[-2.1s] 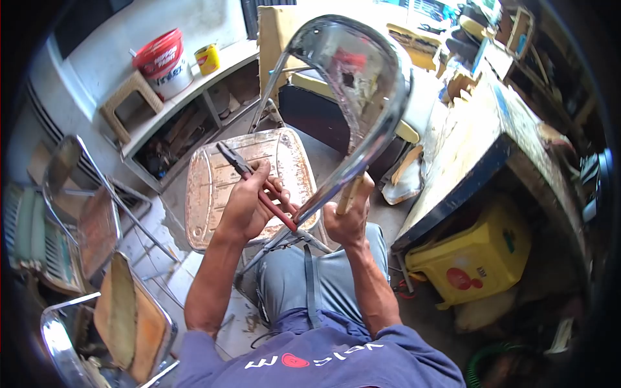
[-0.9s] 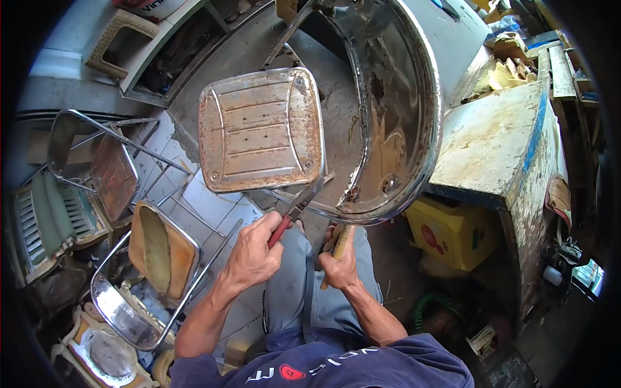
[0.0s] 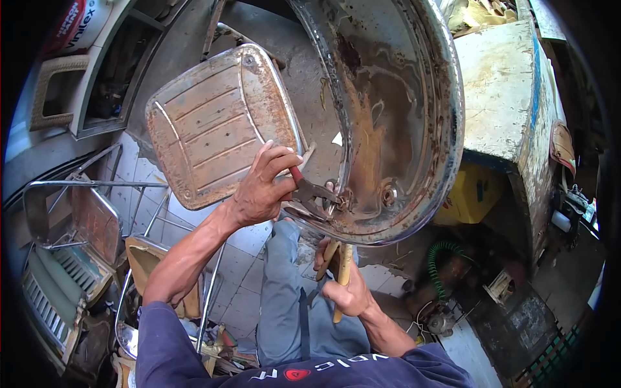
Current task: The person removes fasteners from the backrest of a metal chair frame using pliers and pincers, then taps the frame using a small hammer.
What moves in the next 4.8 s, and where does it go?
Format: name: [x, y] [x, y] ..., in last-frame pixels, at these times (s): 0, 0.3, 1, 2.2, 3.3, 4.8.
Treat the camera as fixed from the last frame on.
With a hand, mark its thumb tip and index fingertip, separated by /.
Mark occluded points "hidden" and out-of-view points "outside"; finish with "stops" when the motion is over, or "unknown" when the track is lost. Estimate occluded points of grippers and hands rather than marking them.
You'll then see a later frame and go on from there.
rusty metal folding chair frame: [254, 121] [254, 121] [255, 112] [251, 118] [246, 119] [243, 114]
red-handled pliers: [303, 190] [304, 178] [310, 184] [312, 187] [297, 185] [317, 182]
yellow-handled pincers: [339, 264] [338, 265] [337, 267] [329, 261] [351, 267] [350, 267]
left hand: [284, 195]/[294, 186] [280, 180]/[295, 173] [284, 168]/[303, 152] [293, 187]/[311, 162] [280, 194]/[282, 179] [290, 187]/[305, 167]
right hand: [326, 290]/[321, 246] [324, 291]/[318, 247] [325, 289]/[319, 254] [316, 269]/[309, 237] [342, 300]/[329, 257] [339, 299]/[326, 257]

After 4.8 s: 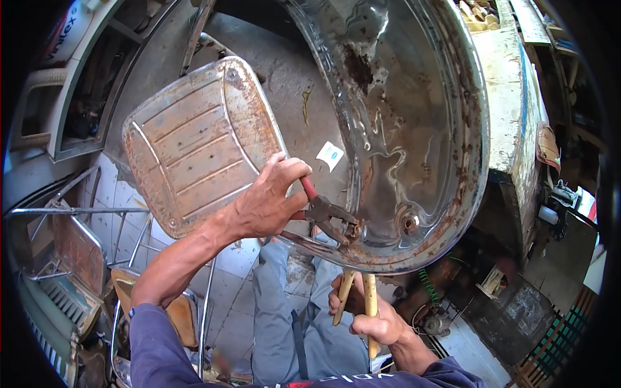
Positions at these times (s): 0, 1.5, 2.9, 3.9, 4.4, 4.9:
rusty metal folding chair frame: [233, 138] [235, 144] [273, 133] [265, 138] [265, 134] [267, 144]
red-handled pliers: [316, 209] [289, 242] [331, 278] [323, 296] stops
yellow-handled pincers: [359, 293] [361, 293] [350, 291] [346, 287] [344, 288] [335, 283]
left hand: [287, 215]/[305, 194] [259, 274]/[279, 252] [341, 333]/[312, 298] [332, 344]/[312, 315] [335, 348]/[307, 309] [338, 349]/[311, 309]
right hand: [352, 326]/[333, 285] [364, 333]/[338, 289] [340, 318]/[336, 291] [338, 315]/[331, 280] [335, 314]/[333, 287] [328, 305]/[325, 273]

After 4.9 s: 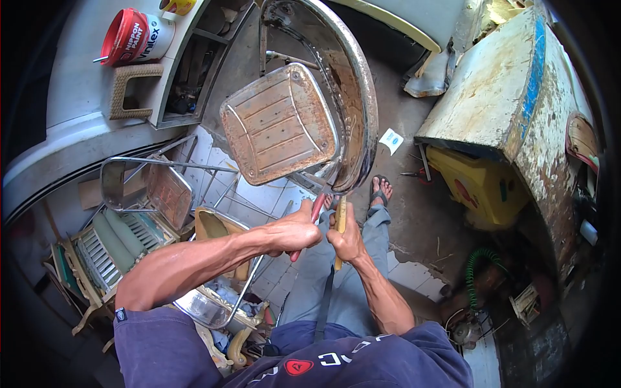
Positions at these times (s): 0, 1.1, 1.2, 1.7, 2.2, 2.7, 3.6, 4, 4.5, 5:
rusty metal folding chair frame: [296, 120] [283, 125] [282, 124] [283, 123] [283, 123] [284, 123] [302, 122] [309, 127] [324, 132] [294, 122]
red-handled pliers: [316, 210] [313, 183] [315, 179] [325, 179] [325, 180] [327, 180] [316, 194] [311, 199] [312, 202] [308, 192]
yellow-handled pincers: [341, 219] [346, 221] [347, 220] [347, 221] [347, 221] [347, 218] [343, 205] [334, 200] [331, 199] [349, 221]
left hand: [309, 242]/[310, 222] [296, 197]/[311, 160] [302, 188]/[314, 157] [317, 190]/[321, 168] [318, 194]/[318, 176] [309, 198]/[318, 178] [303, 222]/[312, 195] [304, 235]/[306, 207] [311, 243]/[308, 218] [294, 204]/[304, 166]
right hand: [330, 232]/[336, 211] [335, 242]/[335, 218] [336, 242]/[336, 217] [335, 241]/[336, 217] [336, 241]/[335, 218] [336, 234]/[336, 210] [335, 213]/[340, 187] [329, 206]/[338, 179] [327, 205]/[339, 179] [337, 242]/[337, 218]

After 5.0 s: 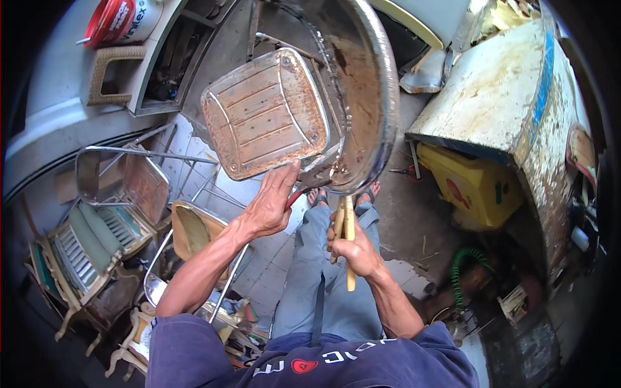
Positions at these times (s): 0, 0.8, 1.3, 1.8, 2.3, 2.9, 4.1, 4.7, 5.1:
rusty metal folding chair frame: [286, 109] [267, 112] [267, 108] [273, 111] [272, 110] [266, 109] [269, 112] [261, 111] [263, 111]
red-handled pliers: [299, 189] [328, 164] [327, 166] [320, 171] [316, 167] [330, 161] [317, 173] [328, 156] [338, 156]
yellow-handled pincers: [345, 223] [346, 228] [342, 224] [341, 210] [343, 225] [348, 228] [341, 222] [359, 223] [356, 222]
left hand: [282, 202]/[297, 159] [318, 168]/[329, 140] [313, 172]/[323, 151] [309, 177]/[318, 156] [308, 171]/[319, 144] [317, 164]/[328, 143] [300, 185]/[313, 155] [322, 159]/[332, 135] [327, 155]/[334, 133]
right hand: [333, 247]/[331, 220] [337, 253]/[331, 219] [332, 249]/[328, 215] [327, 211]/[324, 188] [331, 249]/[327, 215] [345, 258]/[331, 226] [327, 243]/[328, 212] [366, 256]/[341, 229] [360, 259]/[338, 228]

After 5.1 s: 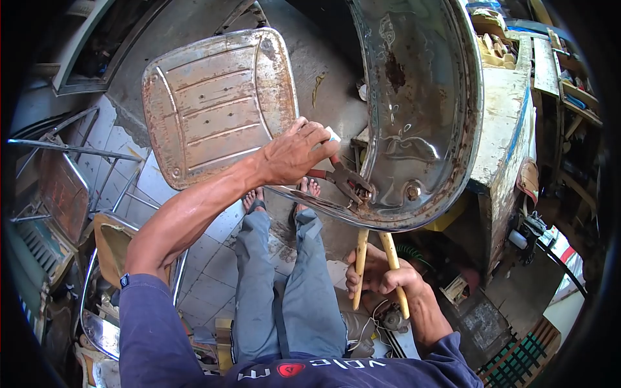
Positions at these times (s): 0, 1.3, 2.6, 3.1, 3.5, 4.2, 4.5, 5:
rusty metal folding chair frame: [250, 105] [259, 102] [290, 104] [299, 112] [281, 110] [266, 103] stops
red-handled pliers: [337, 176] [328, 210] [324, 227] [316, 224] [299, 194] [334, 168] [340, 168] [330, 178]
yellow-handled pincers: [376, 254] [345, 250] [324, 237] [324, 236] [346, 249] [343, 248] [342, 248] [335, 245]
left hand: [318, 170]/[341, 150] [295, 236]/[307, 202] [318, 270]/[306, 234] [301, 264]/[304, 217] [280, 195]/[310, 161] [313, 162]/[354, 141] [324, 166]/[350, 147] [304, 171]/[338, 155]
right hand: [390, 292]/[349, 260] [339, 279]/[326, 235] [314, 248]/[319, 212] [313, 245]/[322, 211] [342, 277]/[326, 237] [338, 278]/[325, 234] [334, 275]/[323, 232] [320, 248]/[315, 220]

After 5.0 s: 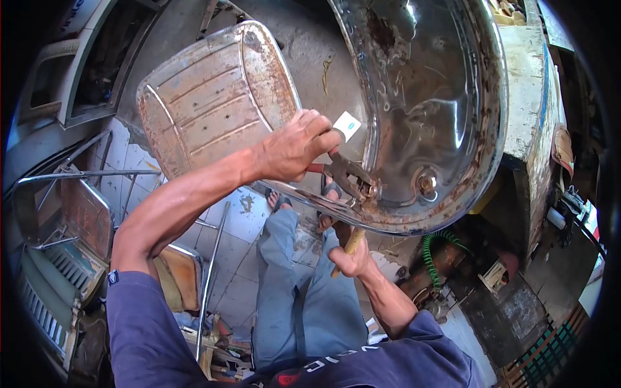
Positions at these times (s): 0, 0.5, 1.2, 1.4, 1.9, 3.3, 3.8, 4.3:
rusty metal folding chair frame: [246, 101] [243, 98] [248, 97] [253, 96] [250, 97] [260, 102] [242, 108] [235, 106]
red-handled pliers: [336, 169] [323, 192] [323, 198] [320, 202] [322, 195] [315, 198] [321, 175] [330, 168]
yellow-handled pincers: [351, 244] [354, 251] [355, 250] [355, 251] [359, 252] [334, 218] [368, 253] [366, 256]
left hand: [308, 164]/[339, 142] [298, 207]/[312, 171] [294, 226]/[315, 171] [295, 223]/[315, 172] [291, 222]/[297, 169] [290, 222]/[297, 194] [293, 179]/[308, 138] [308, 174]/[319, 144]
right hand: [334, 249]/[326, 218] [346, 288]/[332, 235] [347, 284]/[333, 233] [347, 282]/[335, 233] [351, 286]/[337, 237] [316, 219]/[309, 207] [362, 287]/[342, 244] [363, 294]/[338, 246]

